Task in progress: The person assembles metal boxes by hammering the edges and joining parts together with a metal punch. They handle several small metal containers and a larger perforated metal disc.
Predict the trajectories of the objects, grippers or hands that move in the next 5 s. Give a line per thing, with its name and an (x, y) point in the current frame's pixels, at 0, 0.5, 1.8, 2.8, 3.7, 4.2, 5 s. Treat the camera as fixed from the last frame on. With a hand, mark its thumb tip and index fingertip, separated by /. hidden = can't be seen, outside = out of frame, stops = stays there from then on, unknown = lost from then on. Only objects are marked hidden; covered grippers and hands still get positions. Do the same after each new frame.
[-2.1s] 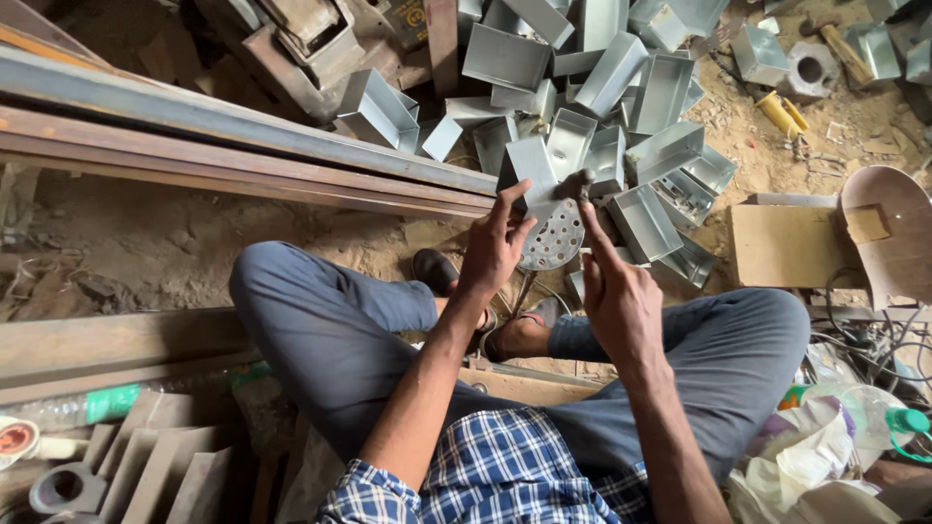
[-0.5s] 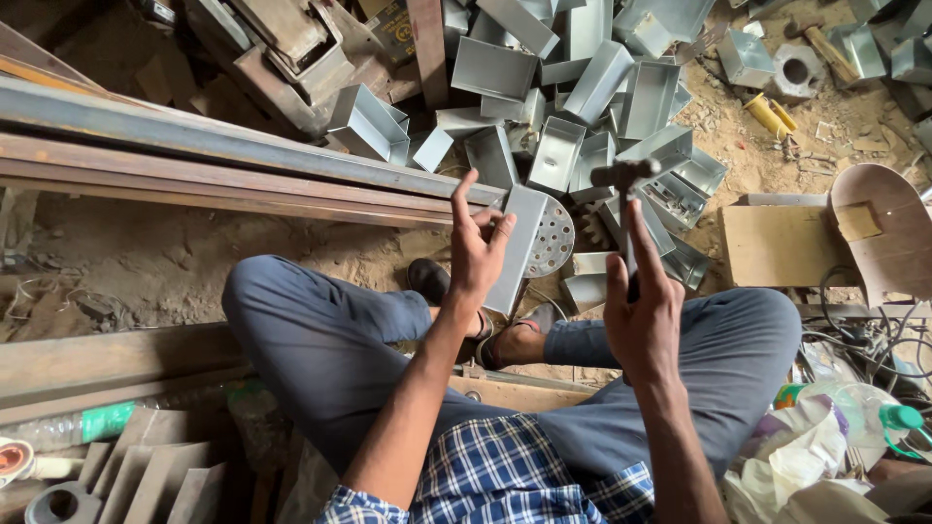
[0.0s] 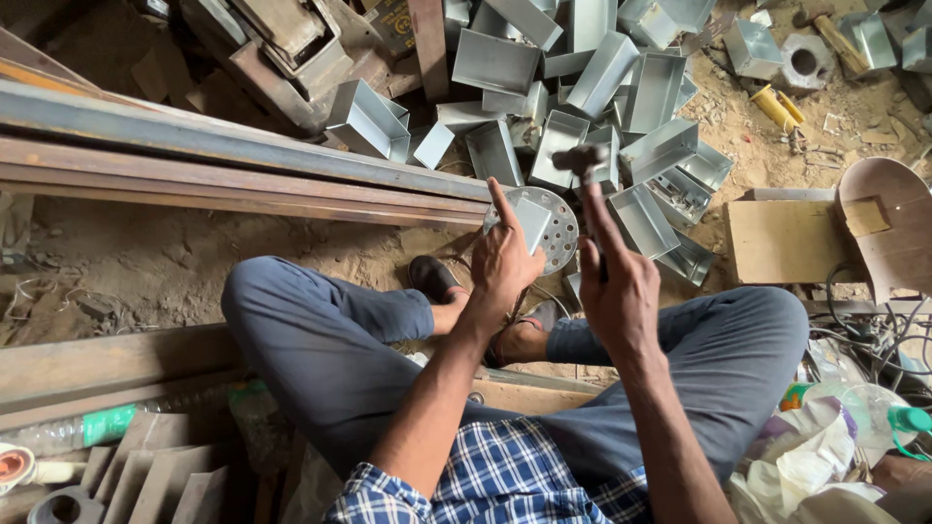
small ball-peen hammer: (587, 180) (560, 184) (572, 247) (613, 204) (564, 220) (624, 233) (564, 228)
rectangular sheet-metal box: (527, 226) (527, 222) (526, 259) (508, 216) (506, 211) stops
left hand: (535, 247)/(480, 181) (533, 246)/(477, 180) (523, 236)/(519, 242) (541, 251)/(503, 201) (538, 246)/(505, 203) (542, 242)/(500, 195) (539, 243)/(487, 191)
right hand: (585, 238)/(601, 183) (559, 240)/(560, 191) (561, 271)/(601, 237) (625, 250)/(630, 204) (582, 279)/(577, 228) (618, 252)/(619, 216) (609, 271)/(597, 238)

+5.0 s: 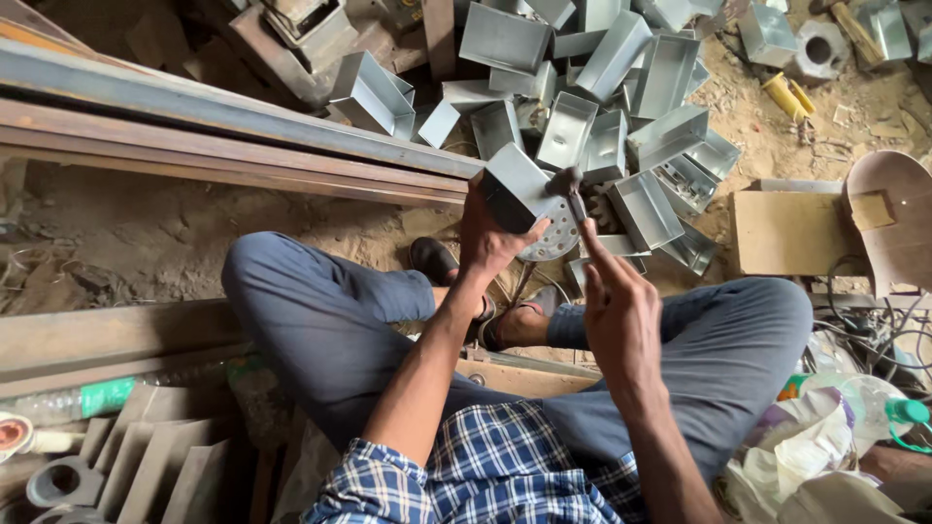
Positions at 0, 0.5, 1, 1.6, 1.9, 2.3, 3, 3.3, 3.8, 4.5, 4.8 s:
small ball-peen hammer: (577, 205) (570, 206) (546, 225) (548, 186) (530, 201) (576, 198) (602, 194) (588, 184) (544, 207) (579, 198) (571, 181)
rectangular sheet-metal box: (517, 188) (518, 184) (521, 194) (530, 195) (531, 206) (534, 193) (534, 199) (533, 202) (530, 205) (534, 202) (532, 193)
left hand: (547, 225)/(496, 171) (549, 221)/(499, 168) (553, 219)/(525, 178) (552, 230)/(505, 180) (555, 224)/(504, 177) (555, 224)/(505, 173) (554, 232)/(516, 179) (558, 238)/(515, 181) (559, 242)/(511, 183) (556, 240)/(509, 182) (553, 236)/(508, 176)
right hand: (621, 250)/(610, 216) (602, 264)/(606, 216) (571, 273)/(555, 222) (578, 250)/(569, 202) (560, 249)/(550, 200) (587, 252)/(604, 197) (613, 252)/(628, 206) (609, 247)/(616, 200) (576, 275)/(563, 229) (607, 249)/(614, 208) (587, 256)/(583, 206)

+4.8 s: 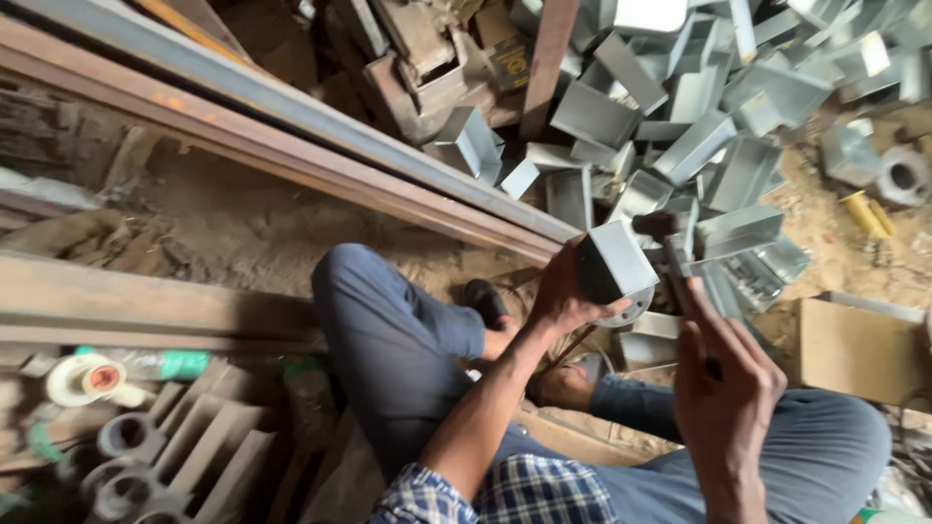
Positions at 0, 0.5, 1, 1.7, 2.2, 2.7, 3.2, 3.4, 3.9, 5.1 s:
small ball-peen hammer: (677, 262) (627, 292) (630, 305) (624, 298) (625, 290) (651, 279) (653, 282) (620, 292) (627, 298) (644, 287)
rectangular sheet-metal box: (615, 262) (611, 271) (620, 270) (611, 274) (609, 272) (615, 269) (610, 270) (613, 272) (615, 276) (589, 270)
left hand: (626, 306)/(595, 241) (630, 303)/(602, 246) (633, 303)/(598, 243) (623, 303)/(606, 260) (626, 305)/(594, 248) (628, 307)/(597, 243) (627, 307)/(596, 248) (627, 308)/(595, 248) (630, 305)/(604, 248) (606, 318)/(584, 249)
right hand: (679, 335)/(687, 288) (650, 348)/(650, 304) (653, 360)/(654, 312) (646, 355)/(651, 306) (650, 347)/(655, 303) (663, 345)/(670, 303) (670, 346)/(681, 303) (644, 355)/(644, 308) (660, 355)/(659, 308) (649, 350)/(662, 301)

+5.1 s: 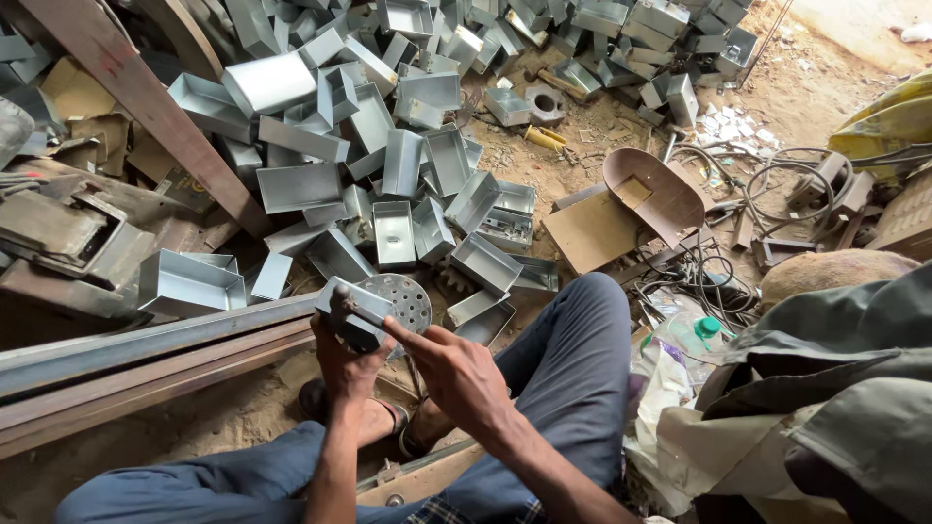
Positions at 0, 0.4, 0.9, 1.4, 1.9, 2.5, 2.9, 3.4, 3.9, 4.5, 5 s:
small ball-peen hammer: (367, 313) (372, 310) (419, 285) (421, 312) (416, 317) (403, 331) (399, 327) (417, 324) (422, 323) (425, 331) (427, 330)
rectangular sheet-metal box: (354, 313) (353, 316) (315, 351) (317, 348) (317, 351) (315, 353) (319, 347) (330, 344) (316, 347) outside hidden
left hand: (398, 337)/(336, 300) (395, 335)/(330, 307) (298, 349)/(316, 348) (288, 359)/(312, 348) (278, 361)/(310, 347) (281, 360)/(294, 351) (271, 366)/(315, 344) (280, 366)/(334, 346) (290, 359)/(310, 353) (287, 145)/(280, 149) (283, 266)/(259, 253)
right hand: (413, 353)/(385, 313) (411, 342)/(395, 303) (431, 311)/(428, 282) (433, 332)/(426, 309) (429, 335)/(423, 312) (423, 351)/(411, 328) (422, 358)/(414, 320) (433, 350)/(442, 306) (440, 356)/(446, 319) (441, 365)/(447, 325) (442, 366)/(446, 326)

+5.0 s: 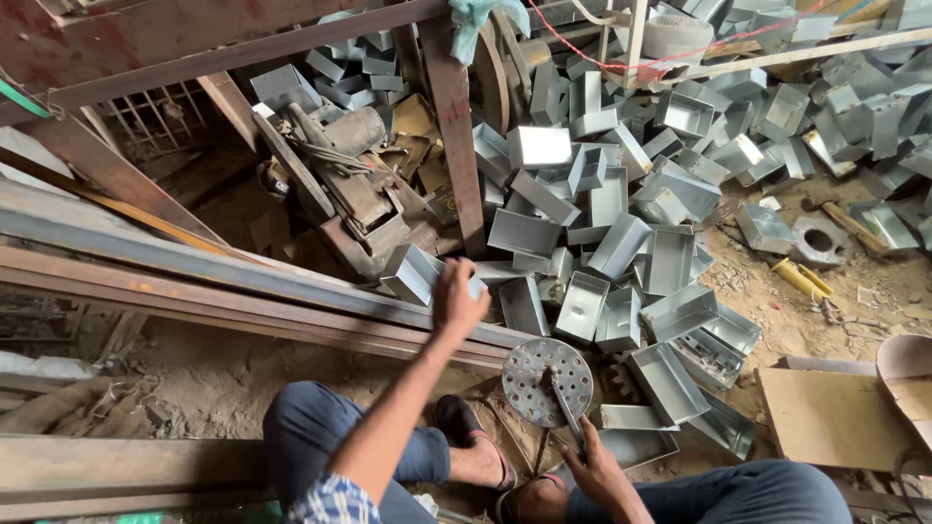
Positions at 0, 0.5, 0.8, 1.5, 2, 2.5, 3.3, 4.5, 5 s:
small ball-peen hammer: (565, 408) (568, 403) (564, 405) (624, 380) (628, 387) (616, 389) (577, 412) (589, 387) (592, 380)
rectangular sheet-metal box: (414, 275) (413, 271) (417, 266) (511, 342) (510, 390) (515, 389) (495, 385) (513, 334) (515, 336)
left hand: (483, 290)/(472, 272) (400, 253)/(395, 247) (431, 255)/(406, 237) (474, 310)/(472, 306) (491, 341)/(482, 334) (483, 388)/(477, 358) (499, 454)/(500, 417) (496, 283)/(493, 273) (498, 285)/(494, 281)
right hand: (564, 450)/(584, 414) (566, 448)/(581, 416) (563, 449)/(578, 413) (615, 409)/(625, 417) (617, 411)/(617, 412) (609, 417)/(609, 420) (573, 451)/(575, 418) (592, 421)/(590, 424) (613, 407)/(600, 432)

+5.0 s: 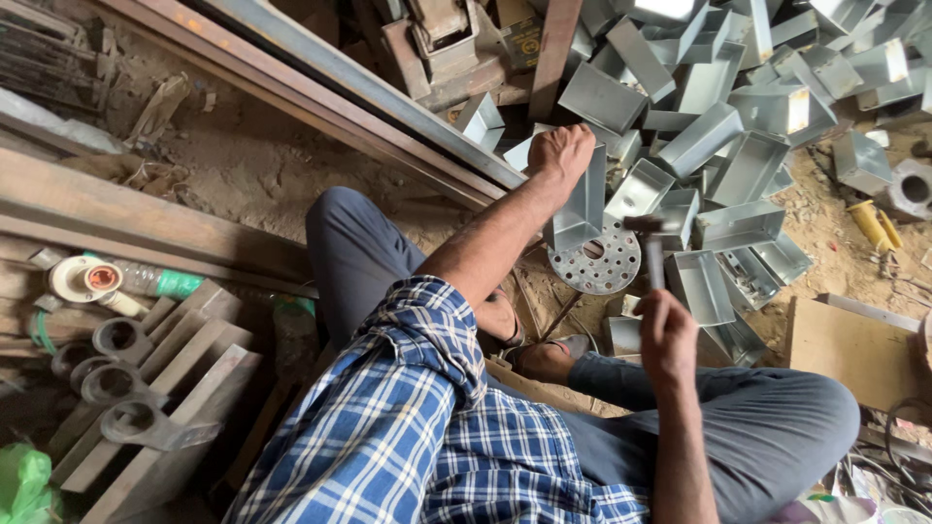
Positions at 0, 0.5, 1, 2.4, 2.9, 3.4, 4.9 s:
small ball-peen hammer: (652, 259) (631, 255) (602, 255) (628, 256) (622, 260) (626, 258) (657, 253)
rectangular sheet-metal box: (578, 201) (575, 199) (582, 197) (545, 211) (545, 208) (559, 203) (593, 208)
left hand: (571, 147)/(567, 141) (574, 142)/(575, 139) (578, 152)/(573, 150) (502, 191)/(492, 184) (542, 235)/(531, 222) (542, 203)/(534, 201) (568, 190)/(564, 182)
right hand: (667, 289)/(641, 311) (643, 286)/(633, 312) (614, 284)/(608, 308) (640, 286)/(633, 311) (633, 287)/(628, 311) (638, 284)/(629, 309) (656, 294)/(641, 315)

